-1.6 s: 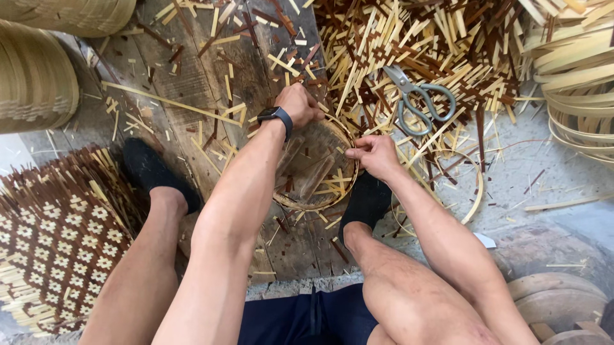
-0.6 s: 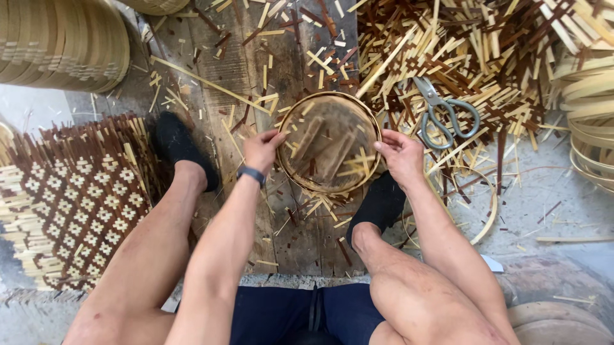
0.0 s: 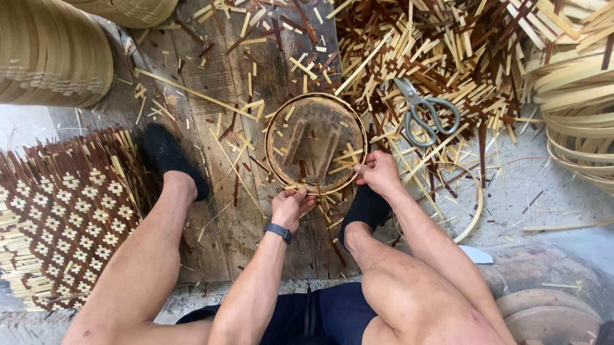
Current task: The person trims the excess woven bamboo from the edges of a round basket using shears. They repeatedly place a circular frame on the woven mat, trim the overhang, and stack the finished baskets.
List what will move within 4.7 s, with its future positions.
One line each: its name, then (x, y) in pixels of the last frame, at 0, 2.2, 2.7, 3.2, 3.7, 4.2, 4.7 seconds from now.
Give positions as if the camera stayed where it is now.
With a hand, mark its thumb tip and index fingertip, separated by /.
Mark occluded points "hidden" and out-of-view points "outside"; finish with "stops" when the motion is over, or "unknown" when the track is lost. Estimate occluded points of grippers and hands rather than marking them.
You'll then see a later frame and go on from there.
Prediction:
round wooden mold with handles: (315, 143) (433, 86) (431, 85) (387, 79) (325, 114) (311, 115) (311, 115)
brown and cream patterned woven mat: (65, 222) (65, 222) (65, 222) (65, 222) (65, 222) (75, 199) (82, 199)
right hand: (355, 165)/(364, 161) (411, 103)/(468, 56) (412, 103)/(467, 55) (401, 82)/(423, 62) (386, 110)/(363, 114) (354, 141)/(354, 141) (362, 142)/(359, 139)

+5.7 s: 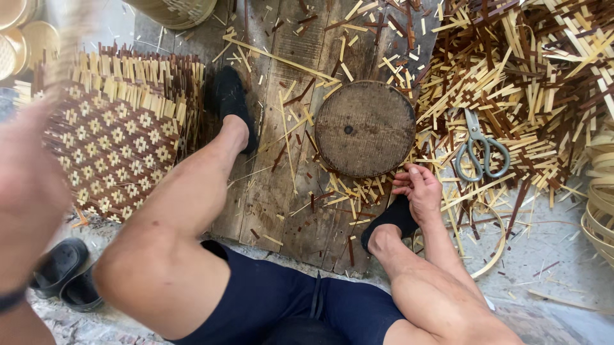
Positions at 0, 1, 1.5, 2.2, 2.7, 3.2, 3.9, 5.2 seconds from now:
brown and cream patterned woven mat: (65, 48) (382, 135) (366, 127) (422, 135) stops
pale bamboo strip hoop: (462, 241) (454, 250) (452, 253) outside (574, 171) (537, 328) (480, 250) (509, 162)
left hand: (83, 172)/(81, 147) (315, 136)/(305, 127) (314, 134)/(308, 128) (442, 149)/(454, 127) outside (511, 182)/(502, 216) (461, 161)/(467, 197) (481, 267)/(468, 256)
right hand: (414, 168)/(406, 165) (436, 163)/(437, 150) (506, 252)/(513, 251) outside outside (528, 241)/(569, 230) (479, 210)/(512, 194) (523, 283)/(562, 257)

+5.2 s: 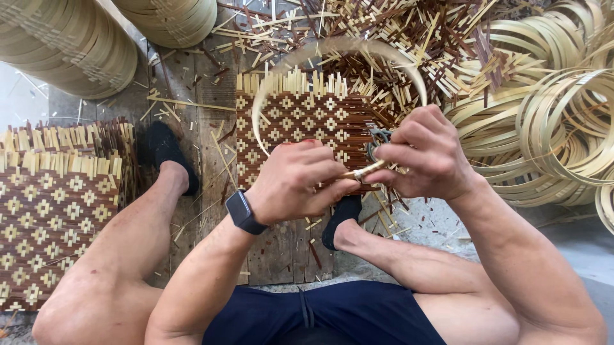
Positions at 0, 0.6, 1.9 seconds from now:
pale bamboo strip hoop: (339, 110) (344, 157) (363, 158)
left hand: (346, 175)/(338, 174) (293, 113)/(293, 137) (339, 147)/(340, 151)
right hand: (370, 174)/(382, 151) (389, 94)/(391, 120) (396, 156)/(397, 127)

